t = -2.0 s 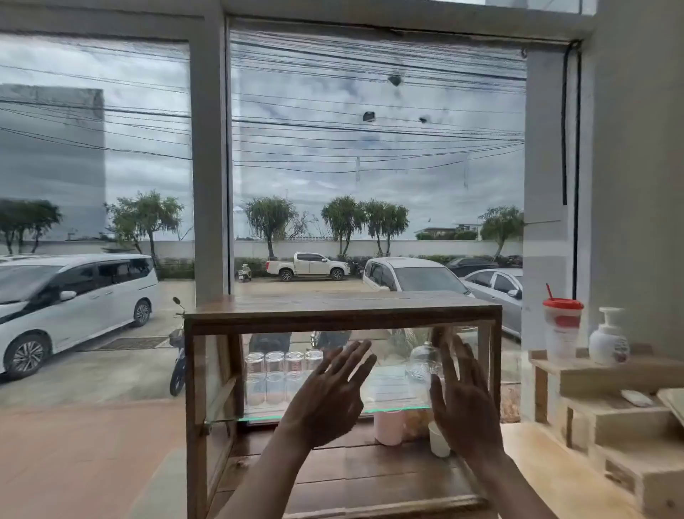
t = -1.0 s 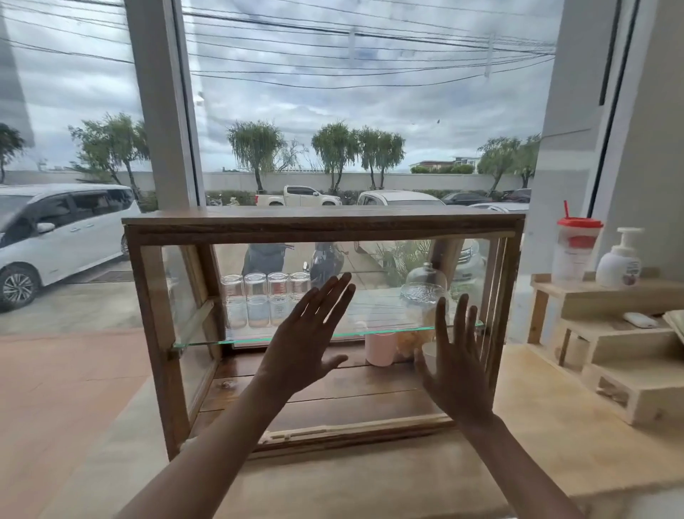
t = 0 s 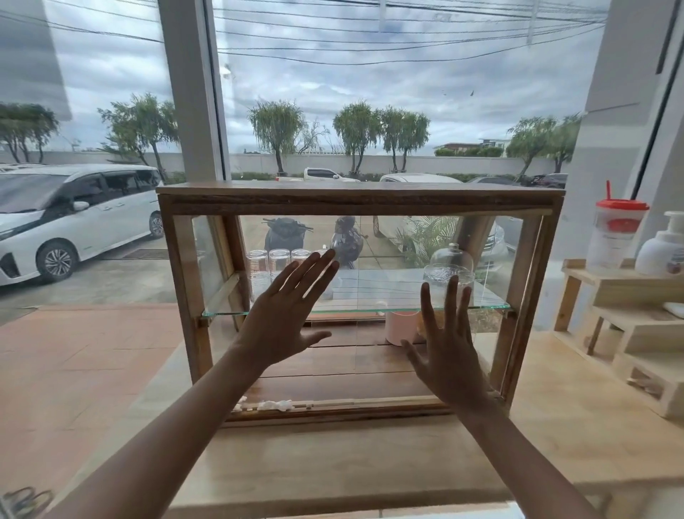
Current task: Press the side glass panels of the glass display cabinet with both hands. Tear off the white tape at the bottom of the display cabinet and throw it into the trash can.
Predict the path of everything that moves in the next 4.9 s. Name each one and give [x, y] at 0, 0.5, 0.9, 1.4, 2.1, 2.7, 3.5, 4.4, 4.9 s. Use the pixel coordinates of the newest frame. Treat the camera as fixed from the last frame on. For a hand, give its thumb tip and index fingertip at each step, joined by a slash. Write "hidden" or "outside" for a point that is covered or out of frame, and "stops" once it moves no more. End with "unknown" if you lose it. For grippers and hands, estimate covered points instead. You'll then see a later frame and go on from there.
sliding glass panel: [363, 310] [353, 311] [348, 312] [348, 312] [348, 313] [357, 310] stops
crumpled white tape piece: [245, 406] [245, 406] [245, 406] [245, 406] [245, 406] [245, 406] [175, 414] [188, 407] [174, 411]
left hand: [334, 333]/[330, 262] [320, 334]/[317, 262] [310, 333]/[308, 263] [303, 332]/[301, 263] [285, 331]/[286, 266] [221, 429]/[222, 399] [223, 426]/[227, 411] [223, 412]/[222, 410] [212, 410]/[213, 405]
right hand: [401, 340]/[430, 285] [389, 340]/[417, 286] [384, 341]/[410, 286] [378, 343]/[403, 285] [374, 343]/[396, 287] [282, 409]/[281, 399] [301, 402]/[287, 400] [282, 407]/[279, 408] [259, 389]/[264, 388]

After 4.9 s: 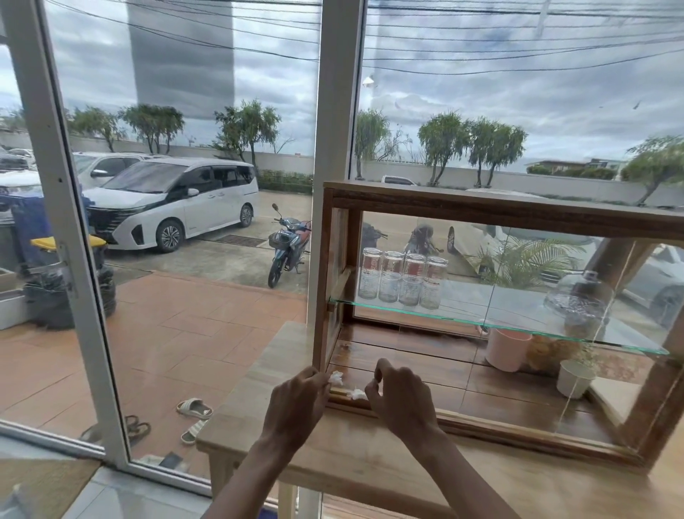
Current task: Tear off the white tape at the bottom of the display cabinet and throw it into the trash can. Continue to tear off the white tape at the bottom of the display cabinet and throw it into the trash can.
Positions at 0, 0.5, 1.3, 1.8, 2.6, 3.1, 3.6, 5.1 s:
crumpled white tape piece: [336, 379] [227, 409] outside outside outside outside outside hidden
left hand: [329, 388]/[329, 384] [229, 417]/[230, 416] outside outside outside outside outside [331, 405]/[333, 395]
right hand: [374, 379]/[378, 380] [309, 403]/[311, 404] outside outside outside outside outside [366, 404]/[373, 389]

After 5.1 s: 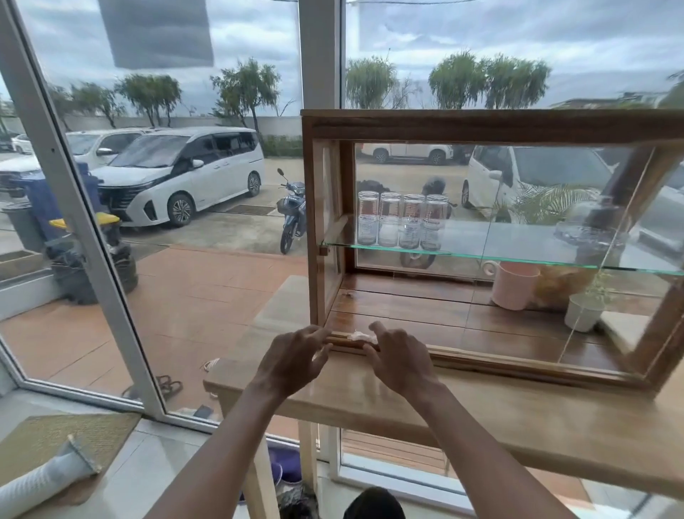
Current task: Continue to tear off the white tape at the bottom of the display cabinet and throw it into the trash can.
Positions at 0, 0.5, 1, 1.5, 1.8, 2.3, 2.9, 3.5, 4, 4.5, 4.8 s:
white tape strip: [361, 337] [360, 337] [362, 337] [368, 335] [370, 334] [371, 334] [365, 328] [242, 353] [127, 429] [181, 503] [195, 509]
left hand: [329, 345]/[332, 337] [348, 340]/[351, 330] [353, 337]/[356, 326] [358, 339]/[359, 329] [355, 341]/[355, 334] [349, 338]/[350, 336] [334, 332]/[336, 332] [169, 376]/[169, 374] [52, 462]/[52, 467] outside outside
right hand: [365, 343]/[372, 329] [372, 340]/[374, 340] [375, 337]/[375, 338] [379, 335]/[381, 337] [379, 335]/[380, 336] [379, 336]/[380, 336] [372, 330]/[374, 332] [246, 356]/[254, 361] [131, 435]/[141, 446] [194, 501]/[197, 515] [201, 506]/[206, 516]

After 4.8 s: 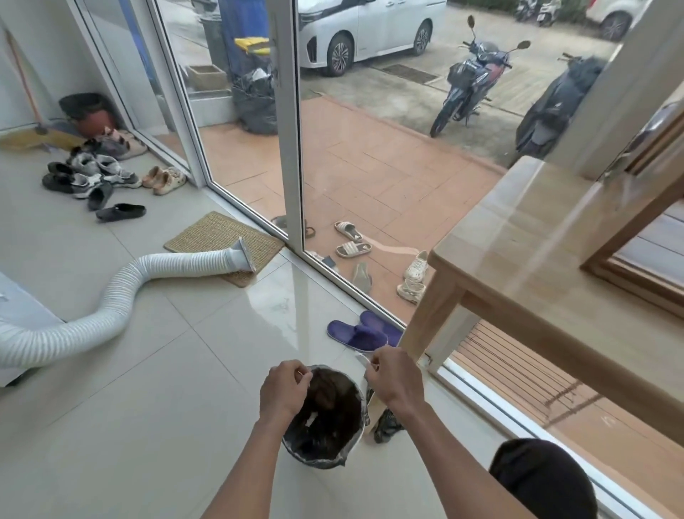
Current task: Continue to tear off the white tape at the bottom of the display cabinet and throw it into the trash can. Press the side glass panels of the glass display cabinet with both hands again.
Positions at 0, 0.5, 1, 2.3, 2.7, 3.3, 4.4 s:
left hand: [310, 373]/[310, 379] [320, 375]/[319, 376] [314, 366]/[317, 366] [291, 368]/[293, 378] [296, 360]/[296, 365] [288, 303]/[279, 289] outside
right hand: [372, 362]/[374, 372] [372, 356]/[383, 373] [379, 361]/[383, 371] [369, 372]/[366, 378] [365, 368]/[369, 370] [365, 312]/[379, 282] outside

